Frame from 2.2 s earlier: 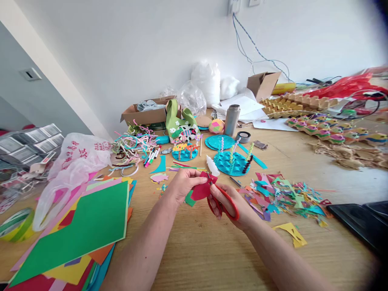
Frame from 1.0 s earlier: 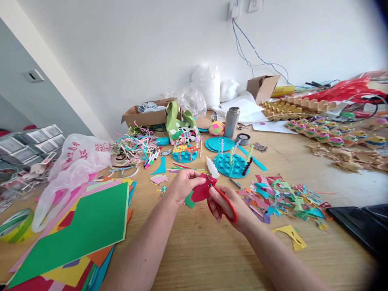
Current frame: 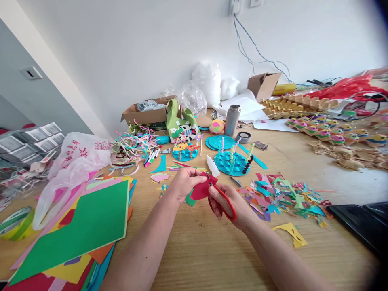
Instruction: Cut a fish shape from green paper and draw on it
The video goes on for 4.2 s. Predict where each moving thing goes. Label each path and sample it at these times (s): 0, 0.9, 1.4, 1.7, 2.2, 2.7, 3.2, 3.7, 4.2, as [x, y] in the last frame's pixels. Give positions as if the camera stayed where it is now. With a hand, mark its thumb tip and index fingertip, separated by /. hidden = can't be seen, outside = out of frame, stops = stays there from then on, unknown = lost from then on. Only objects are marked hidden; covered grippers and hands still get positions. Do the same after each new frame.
right hand: [206, 187]/[212, 199] [205, 189]/[211, 198] [207, 187]/[212, 200] [206, 187]/[213, 199] [206, 187]/[212, 199] [206, 188]/[213, 200] [207, 188]/[214, 200] [207, 188]/[214, 202] [208, 189]/[215, 207]

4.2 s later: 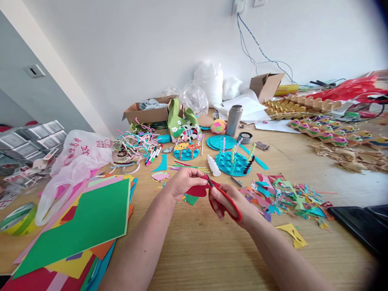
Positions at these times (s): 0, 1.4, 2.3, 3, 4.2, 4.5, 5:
red paper piece: [198, 190] [202, 170] [200, 171] [201, 171] [202, 168] stops
left hand: [211, 183]/[207, 182] [214, 173]/[212, 173] [213, 174]/[211, 173] stops
right hand: [209, 188]/[215, 206] [210, 181]/[215, 194] stops

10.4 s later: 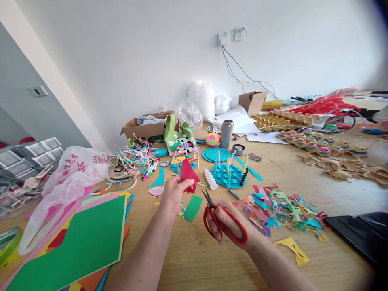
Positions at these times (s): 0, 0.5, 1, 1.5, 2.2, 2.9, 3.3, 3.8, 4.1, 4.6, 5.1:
red-handled scissors: [220, 217] [217, 211] stops
red paper piece: [189, 175] [194, 177] [198, 179] [199, 180] stops
left hand: [196, 180]/[194, 178] [202, 184]/[201, 185] [205, 187]/[206, 186] [206, 189]/[206, 189] [207, 189]/[207, 191] stops
right hand: [214, 207]/[211, 222] [206, 198]/[209, 217] [204, 199]/[211, 213] [205, 199]/[211, 212] [204, 199]/[211, 211] [203, 201]/[213, 211] [204, 201]/[213, 212] [203, 200]/[212, 212] [203, 200]/[212, 213] [203, 201]/[211, 212] [203, 203]/[213, 213]

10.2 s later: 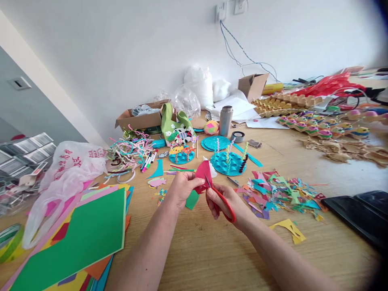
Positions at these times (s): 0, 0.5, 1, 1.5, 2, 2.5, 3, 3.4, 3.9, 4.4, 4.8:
left hand: [208, 180]/[207, 184] [209, 181]/[207, 183] [204, 175]/[201, 175] [202, 173]/[198, 172] [206, 181]/[206, 175] [202, 173]/[200, 171] [207, 177]/[203, 174] [208, 180]/[203, 176] [207, 177]/[205, 175] [209, 180]/[207, 178] [208, 180]/[207, 179]
right hand: [203, 191]/[210, 200] [201, 193]/[210, 199] [203, 191]/[210, 201] [208, 184]/[210, 200] [213, 182]/[210, 201] [209, 183]/[210, 201] [210, 183]/[212, 200] [210, 185]/[213, 202] stops

